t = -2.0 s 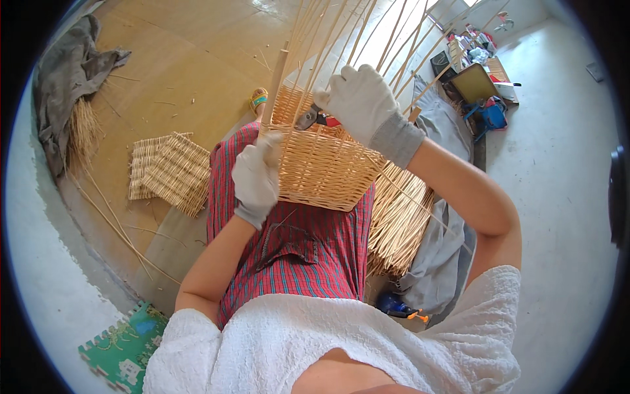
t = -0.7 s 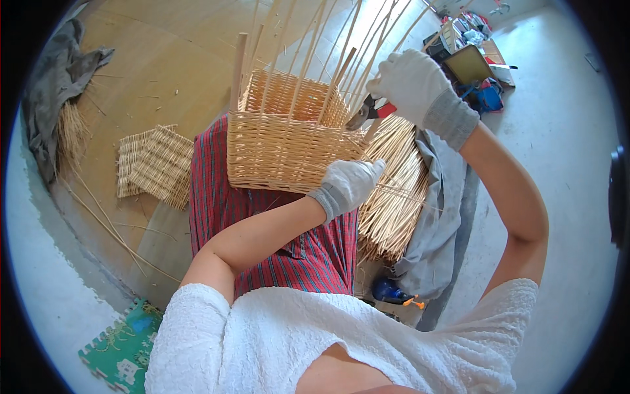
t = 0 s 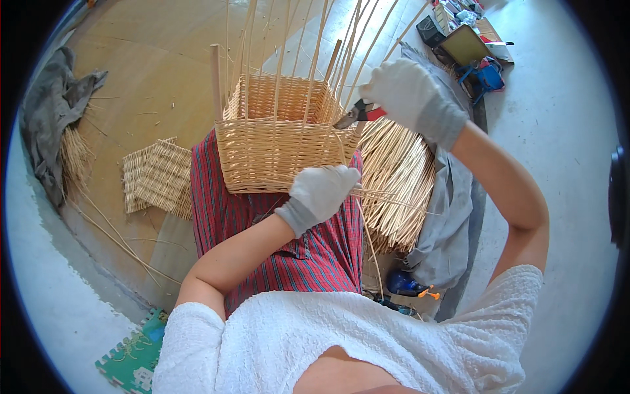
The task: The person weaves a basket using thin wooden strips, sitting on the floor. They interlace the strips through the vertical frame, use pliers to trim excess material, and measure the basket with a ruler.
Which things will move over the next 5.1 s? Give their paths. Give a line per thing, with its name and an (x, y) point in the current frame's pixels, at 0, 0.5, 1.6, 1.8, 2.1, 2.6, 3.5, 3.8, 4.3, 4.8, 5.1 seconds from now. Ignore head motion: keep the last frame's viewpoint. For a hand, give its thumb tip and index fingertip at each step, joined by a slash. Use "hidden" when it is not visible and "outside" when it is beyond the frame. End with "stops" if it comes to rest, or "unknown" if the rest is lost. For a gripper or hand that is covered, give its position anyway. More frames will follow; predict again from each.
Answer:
woven wicker basket: (283, 138) (285, 139) (285, 135) (286, 152) (313, 166) (320, 162) (286, 137) (277, 133) (276, 137) (274, 136) (281, 136)
red-handled cutting pliers: (358, 114) (354, 125) (414, 114) (384, 130) (386, 159) (401, 177) (375, 126) (301, 145) (317, 95) (295, 96) (340, 94)
bunch of short wicker offcuts: (362, 192) (332, 199) (337, 123) (297, 122) (295, 180) (261, 177) (305, 135) (260, 147) (318, 208) (359, 128) (376, 163)
left hand: (348, 184)/(343, 179) (325, 195)/(326, 186) (323, 139)/(333, 125) (300, 152)/(305, 134) (325, 210)/(315, 187) (292, 193)/(287, 171) (273, 145)/(281, 131) (247, 152)/(248, 145) (308, 196)/(324, 179) (348, 136)/(350, 121) (361, 160)/(366, 136)
right hand: (384, 102)/(376, 91) (385, 112)/(369, 103) (400, 124)/(400, 114) (372, 135)/(367, 131) (372, 162)/(371, 156) (382, 176)/(377, 172) (353, 131)/(366, 120) (309, 157)/(328, 122) (337, 106)/(330, 79) (326, 82)/(304, 75) (367, 77)/(349, 69)

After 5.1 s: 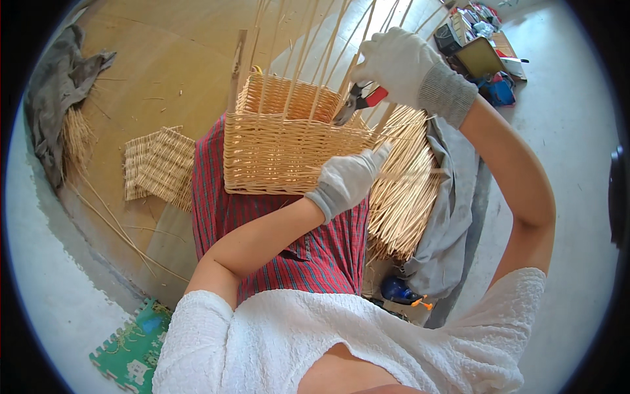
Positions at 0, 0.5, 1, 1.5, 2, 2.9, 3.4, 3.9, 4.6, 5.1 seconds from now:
woven wicker basket: (291, 138) (289, 136) (295, 139) (295, 139) (295, 139) (295, 139) (286, 138) (276, 134) (320, 147) (307, 139)
red-handled cutting pliers: (357, 101) (340, 101) (358, 109) (355, 109) (355, 111) (401, 119) (391, 122) (414, 135) (419, 183) (359, 214)
bunch of short wicker offcuts: (386, 174) (387, 141) (392, 212) (396, 192) (393, 189) (414, 175) hidden hidden hidden hidden
left hand: (371, 170)/(379, 146) (371, 139)/(372, 124) (381, 198)/(381, 194) (380, 183)/(389, 168) (381, 179)/(391, 161) (391, 173)/(396, 169) (387, 157)/(387, 154) (358, 145)/(352, 121) (319, 206)/(335, 172) (251, 129)/(253, 102)
right hand: (388, 87)/(370, 77) (359, 82)/(345, 77) (382, 95)/(368, 83) (385, 102)/(370, 85) (388, 108)/(379, 95) (426, 103)/(411, 95) (410, 114)/(400, 104) (401, 143)/(402, 144) (400, 179)/(396, 180) (338, 216)/(342, 199)

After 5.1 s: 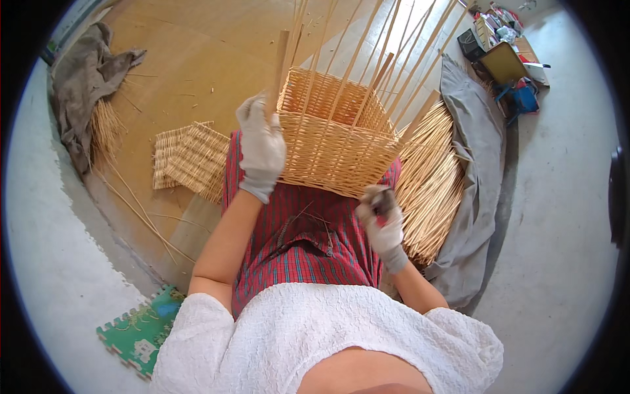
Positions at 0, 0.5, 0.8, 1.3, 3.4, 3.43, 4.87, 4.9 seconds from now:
woven wicker basket: (333, 136) (323, 136) (320, 135) (322, 131) (333, 138) (333, 138) (298, 131) (299, 130)
red-handled cutting pliers: (381, 207) (354, 95) (329, 100) (356, 105) hidden hidden hidden hidden
bunch of short wicker offcuts: hidden (399, 137) (402, 141) (408, 146) (158, 202) (162, 204) hidden hidden
left hand: (279, 122)/(280, 96) (375, 141)/(383, 123) (378, 141)/(386, 127) (386, 147)/(390, 131) (175, 195)/(182, 196) (173, 203)/(180, 206) (363, 164)/(359, 132) (358, 164)/(355, 134)
right hand: (361, 208)/(365, 191) (376, 99)/(361, 69) (358, 97)/(346, 82) (384, 97)/(373, 88) (387, 203)/(376, 202) (382, 204)/(372, 204) (333, 242)/(334, 240) (332, 242)/(333, 240)

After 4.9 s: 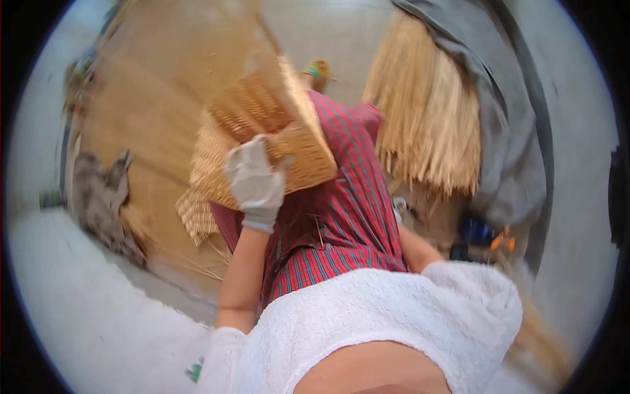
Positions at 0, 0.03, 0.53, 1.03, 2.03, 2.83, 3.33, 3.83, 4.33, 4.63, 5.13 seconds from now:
woven wicker basket: (264, 136) (263, 135) (257, 139) (258, 135) (261, 131) (268, 120) (271, 125) (270, 130) (263, 129) (256, 131) (253, 139)
blue tape measure: hidden hidden hidden hidden (329, 195) (328, 193) (326, 134) (330, 132) (321, 145) (311, 190) (393, 247)
left hand: (300, 151)/(271, 127) (293, 156)/(266, 133) (280, 156)/(254, 131) (287, 148)/(279, 110) (179, 190)/(177, 177) (190, 156)/(172, 148) (190, 137)/(184, 128) (189, 142)/(181, 131) (196, 157)/(188, 142) (197, 165)/(188, 153) (184, 176)/(173, 160)
right hand: (363, 212)/(366, 208) (362, 212)/(365, 208) (384, 211)/(392, 201) (388, 213)/(394, 207) (328, 205)/(330, 204) (323, 178)/(327, 185) (323, 109)/(329, 127) (325, 104)/(329, 123) (323, 119)/(322, 128) (316, 165)/(311, 170) (383, 185)/(380, 191)

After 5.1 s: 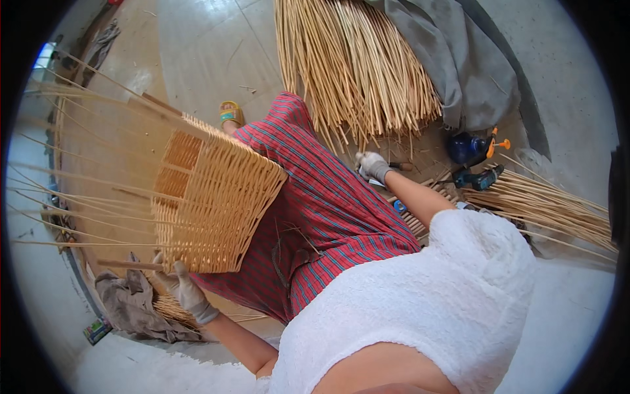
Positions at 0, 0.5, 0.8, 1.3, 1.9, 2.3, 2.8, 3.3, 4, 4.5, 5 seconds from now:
woven wicker basket: (215, 195) (230, 229) (223, 218) (222, 213) (218, 206) (221, 203) (216, 200) stops
single long wicker strip: hidden hidden hidden hidden hidden hidden (298, 124) (186, 125) (346, 43) (301, 37) (216, 94)
left hand: (176, 263)/(161, 254) (216, 259)/(182, 245) (189, 232)/(175, 229) (224, 213)/(200, 216) (214, 190)/(196, 191) (220, 194)/(201, 196) (227, 191)/(198, 188) (213, 284)/(213, 264) (248, 216)/(243, 208) (202, 213)/(176, 205) (199, 167)/(208, 166)
right hand: (354, 158)/(355, 165) (343, 189)/(344, 189) (350, 178)/(352, 176) (358, 186)/(357, 182) (345, 137)/(346, 131) (317, 115)/(327, 110) (308, 161)/(301, 175) (259, 279)/(247, 267) (264, 144)/(257, 133) (253, 72)/(250, 71) (147, 117)/(145, 115)

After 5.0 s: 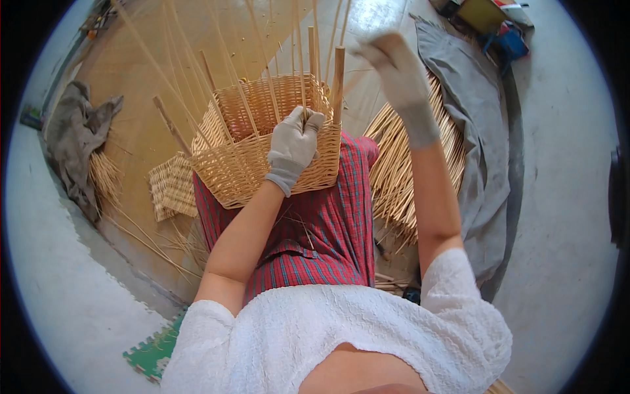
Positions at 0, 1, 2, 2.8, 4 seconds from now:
single long wicker strip: (345, 84) (406, 101) (305, 50) (295, 68) (295, 68)
handful of long wicker strips: hidden hidden hidden (383, 134) (406, 134)
left hand: (321, 116)/(319, 122) (338, 135)/(329, 94) (320, 41)/(312, 42) (335, 239)/(340, 242) (331, 181)/(344, 201)
right hand: (362, 54)/(359, 50) (421, 100)/(403, 103) (311, 114)/(320, 109) (360, 146)/(378, 148) (414, 116)/(404, 112)

